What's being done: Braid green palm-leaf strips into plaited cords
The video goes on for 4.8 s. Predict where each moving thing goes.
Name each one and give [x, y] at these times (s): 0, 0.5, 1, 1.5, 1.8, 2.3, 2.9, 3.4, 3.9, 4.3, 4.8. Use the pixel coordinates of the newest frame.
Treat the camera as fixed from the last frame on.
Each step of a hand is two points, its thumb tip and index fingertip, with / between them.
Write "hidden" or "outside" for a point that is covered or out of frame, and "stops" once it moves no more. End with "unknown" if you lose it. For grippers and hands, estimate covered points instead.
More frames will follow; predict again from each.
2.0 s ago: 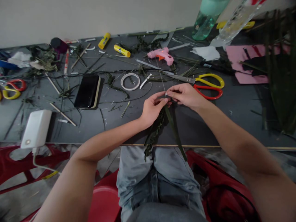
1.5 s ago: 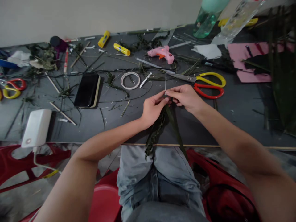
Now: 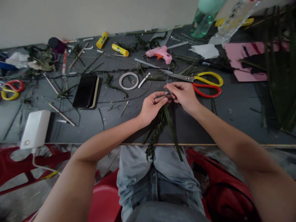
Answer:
right hand: [163, 83]/[165, 90] [163, 92]/[165, 94] [165, 91]/[163, 94] [165, 93]/[162, 94] [165, 93]/[163, 94] [165, 93]/[163, 95] stops

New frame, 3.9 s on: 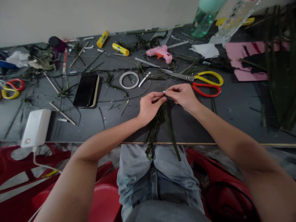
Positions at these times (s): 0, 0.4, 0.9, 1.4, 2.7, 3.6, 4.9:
left hand: [167, 98]/[165, 95] [167, 99]/[165, 95] [166, 98]/[165, 95] [166, 97]/[165, 94] [167, 97]/[165, 93] [166, 96]/[165, 93] [168, 91]/[161, 95]

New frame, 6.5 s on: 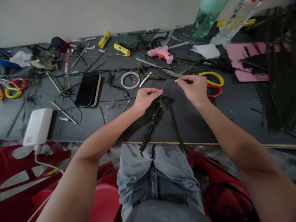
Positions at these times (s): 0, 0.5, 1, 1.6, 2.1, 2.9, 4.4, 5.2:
left hand: [162, 91]/[162, 94] [163, 94]/[163, 98] [166, 98]/[164, 100] [167, 96]/[165, 98] [167, 97]/[165, 97] [167, 94]/[162, 94] [165, 95]/[164, 97] [167, 97]/[164, 101]
right hand: [178, 81]/[176, 83] [171, 86]/[167, 82] [190, 76]/[182, 80] [169, 83]/[164, 85] [171, 83]/[167, 75] [162, 96]/[163, 97] [161, 92]/[165, 95] [167, 82]/[166, 96]

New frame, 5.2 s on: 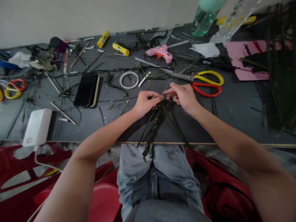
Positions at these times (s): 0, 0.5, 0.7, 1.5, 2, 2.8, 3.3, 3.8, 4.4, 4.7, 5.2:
braided green palm-leaf cord with loose strips: [156, 120] [158, 124] [158, 124] [158, 121] [159, 110] [156, 113] [164, 115] [167, 119] [163, 115] [162, 113] [162, 112]
left hand: [166, 97]/[163, 101] [171, 104]/[166, 107] [170, 104]/[166, 107] [168, 98]/[167, 101] [162, 87]/[161, 90] [161, 85]/[164, 88] [166, 100]/[166, 96] [168, 105]/[166, 101] [166, 96]/[162, 93] [164, 93]/[165, 92] [164, 94]/[163, 90]
right hand: [166, 82]/[165, 96] [168, 77]/[167, 86] [170, 77]/[169, 87] [166, 82]/[162, 81] [169, 92]/[166, 82] [160, 98]/[162, 97] [174, 77]/[165, 86] [156, 67]/[156, 75] [166, 98]/[163, 89] [168, 99]/[163, 98] [170, 98]/[165, 99]

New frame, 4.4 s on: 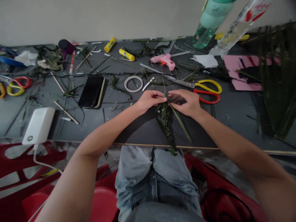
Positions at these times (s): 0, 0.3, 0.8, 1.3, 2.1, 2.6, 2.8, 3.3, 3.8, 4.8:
braided green palm-leaf cord with loose strips: [166, 118] [165, 117] [165, 116] [170, 121] [167, 117] [166, 118] [165, 119] [162, 121] [160, 120] [155, 122]
left hand: [170, 101]/[166, 98] [168, 98]/[168, 97] [168, 99]/[167, 96] [164, 105]/[162, 104] [170, 100]/[169, 96] [170, 100]/[169, 97] [170, 102]/[169, 99] [170, 105]/[171, 98] [170, 105]/[171, 99] [167, 103]/[170, 100]
right hand: [169, 103]/[167, 94] [171, 104]/[166, 103] [173, 103]/[168, 104] [172, 100]/[166, 98] [165, 100]/[169, 102] [169, 102]/[170, 106] [173, 104]/[168, 96] [169, 103]/[168, 103] [167, 103]/[169, 101] [168, 90]/[177, 104]

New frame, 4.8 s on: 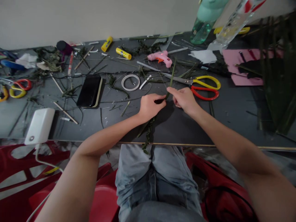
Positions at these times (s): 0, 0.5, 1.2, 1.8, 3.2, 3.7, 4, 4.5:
braided green palm-leaf cord with loose strips: [153, 120] [152, 120] [155, 118] [155, 117] [155, 113] [155, 111] [157, 109] [157, 116]
left hand: [164, 101]/[167, 97] [164, 99]/[166, 95] [166, 97]/[167, 92] [164, 96]/[165, 93] [163, 91]/[161, 91] [160, 87]/[160, 88] [162, 89]/[164, 89] [168, 96]/[167, 96]
right hand: [165, 87]/[174, 101] [163, 97]/[167, 99] [163, 96]/[165, 95] [163, 95]/[164, 95] unknown

